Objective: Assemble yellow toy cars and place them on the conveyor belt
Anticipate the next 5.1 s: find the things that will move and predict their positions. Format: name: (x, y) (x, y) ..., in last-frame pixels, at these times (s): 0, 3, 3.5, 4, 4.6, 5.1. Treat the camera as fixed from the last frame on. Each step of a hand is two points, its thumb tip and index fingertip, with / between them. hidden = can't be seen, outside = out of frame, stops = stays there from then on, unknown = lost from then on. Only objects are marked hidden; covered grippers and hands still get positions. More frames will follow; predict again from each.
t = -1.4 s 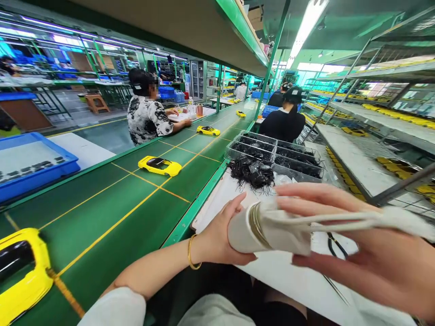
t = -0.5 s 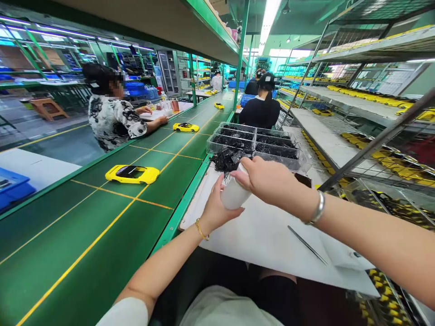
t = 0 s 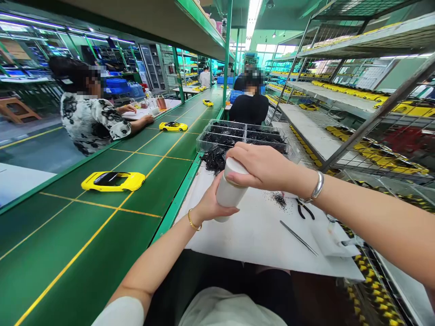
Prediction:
white thermos bottle: (230, 188) hidden (292, 155) stops
yellow toy car body: (113, 181) (113, 181) (140, 195) (243, 257) (246, 242) (243, 236)
clear glue syringe: hidden hidden (330, 213) (330, 213) (330, 213) (317, 209)

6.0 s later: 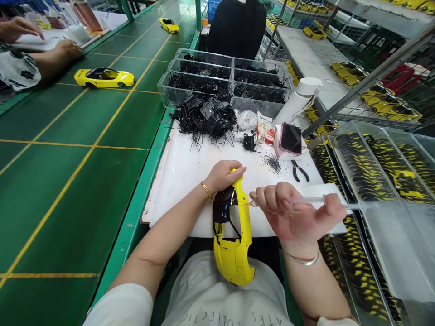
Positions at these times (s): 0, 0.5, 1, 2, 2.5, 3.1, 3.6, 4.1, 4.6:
yellow toy car body: (232, 227) (232, 226) (223, 230) (227, 227) (228, 226) (231, 231) (231, 227) (231, 226) (230, 230)
clear glue syringe: (304, 201) (287, 226) (311, 203) (335, 180) stops
metal tweezers: (291, 202) (291, 202) (291, 202) (305, 194) (304, 187) (298, 188) (274, 183) (273, 179) (282, 189)
left hand: (246, 168)/(242, 177) (244, 169)/(240, 177) (239, 168)/(233, 176) (242, 168)/(237, 178) (242, 167)/(237, 178) (252, 168)/(248, 173) (246, 160)/(243, 171) stops
right hand: (336, 192)/(290, 211) (328, 240)/(278, 229) unknown

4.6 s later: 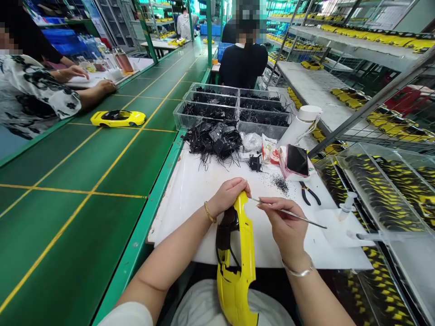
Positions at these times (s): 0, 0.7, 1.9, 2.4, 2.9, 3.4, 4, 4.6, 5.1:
yellow toy car body: (236, 257) (236, 261) (236, 260) (236, 257) (230, 259) (242, 234) (237, 233) stops
clear glue syringe: (368, 236) (368, 236) (368, 236) (368, 236) (368, 236) (406, 251) (251, 233) (242, 229) (244, 230)
metal tweezers: (289, 214) (287, 243) (264, 218) (279, 212) (302, 226) stops
left hand: (250, 181)/(249, 192) (250, 183)/(249, 193) (251, 185)/(249, 194) (256, 198)/(246, 198) (263, 225)/(269, 215) (251, 209)/(255, 189) (205, 219)/(208, 215) stops
right hand: (263, 207)/(270, 209) (259, 239)/(264, 241) (248, 224)/(250, 218) (274, 219)/(266, 212) (350, 250)/(381, 245) outside/(400, 245) (255, 221)/(238, 223) (251, 217)/(236, 212) (253, 217)/(238, 209)

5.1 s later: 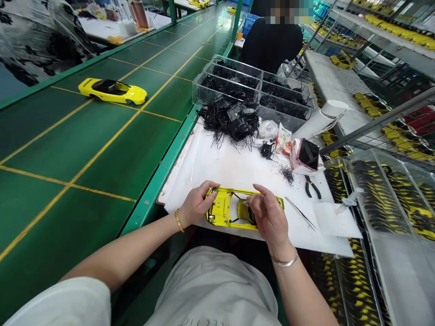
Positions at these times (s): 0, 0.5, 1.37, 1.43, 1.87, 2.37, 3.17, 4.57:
clear glue syringe: (257, 204) (260, 209) (328, 221) (333, 221) (361, 226) stops
black plastic part with wires: hidden hidden hidden hidden (214, 129) (214, 132) (267, 213) (261, 211)
left hand: (216, 192)/(219, 188) (216, 192)/(219, 188) (214, 186)/(214, 181) (213, 183)/(211, 176) (219, 135)/(216, 133) (208, 133)/(212, 127) (250, 227)/(265, 222) (239, 214)/(241, 214)

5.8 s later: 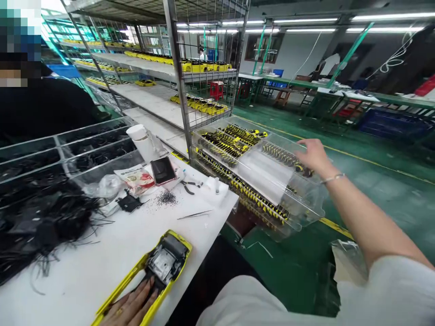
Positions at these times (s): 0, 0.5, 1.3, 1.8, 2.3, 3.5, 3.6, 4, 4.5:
yellow toy car body: hidden hidden hidden outside outside outside outside (106, 322) (137, 312)
black and yellow dashboard part: hidden (305, 167) (309, 144) (125, 313) outside outside outside outside outside
right hand: (295, 152)/(296, 147) (297, 155)/(302, 158) (307, 147)/(307, 148) (130, 308)/(123, 279) outside outside outside outside (168, 312)/(192, 311)

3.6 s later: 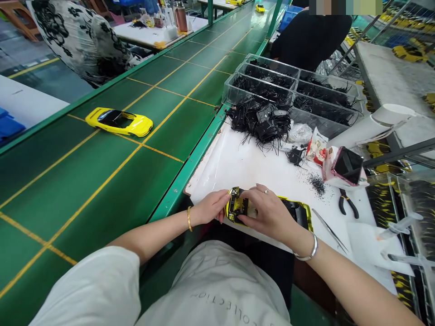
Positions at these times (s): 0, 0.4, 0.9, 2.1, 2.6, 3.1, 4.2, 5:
yellow toy car body: (268, 212) (269, 212) (265, 223) (93, 125) (48, 170) (8, 211) hidden hidden
yellow toy car body: (119, 121) (119, 121) (119, 121) (119, 121) (119, 121) hidden (300, 247) (276, 231)
black and yellow dashboard part: (241, 206) (237, 205) (254, 247) hidden hidden hidden hidden hidden
left hand: (233, 193)/(233, 203) (234, 192)/(231, 202) (251, 236)/(241, 236) (108, 126)/(88, 126) unknown
right hand: (241, 214)/(240, 199) (236, 214)/(235, 196) (268, 247)/(271, 268) unknown

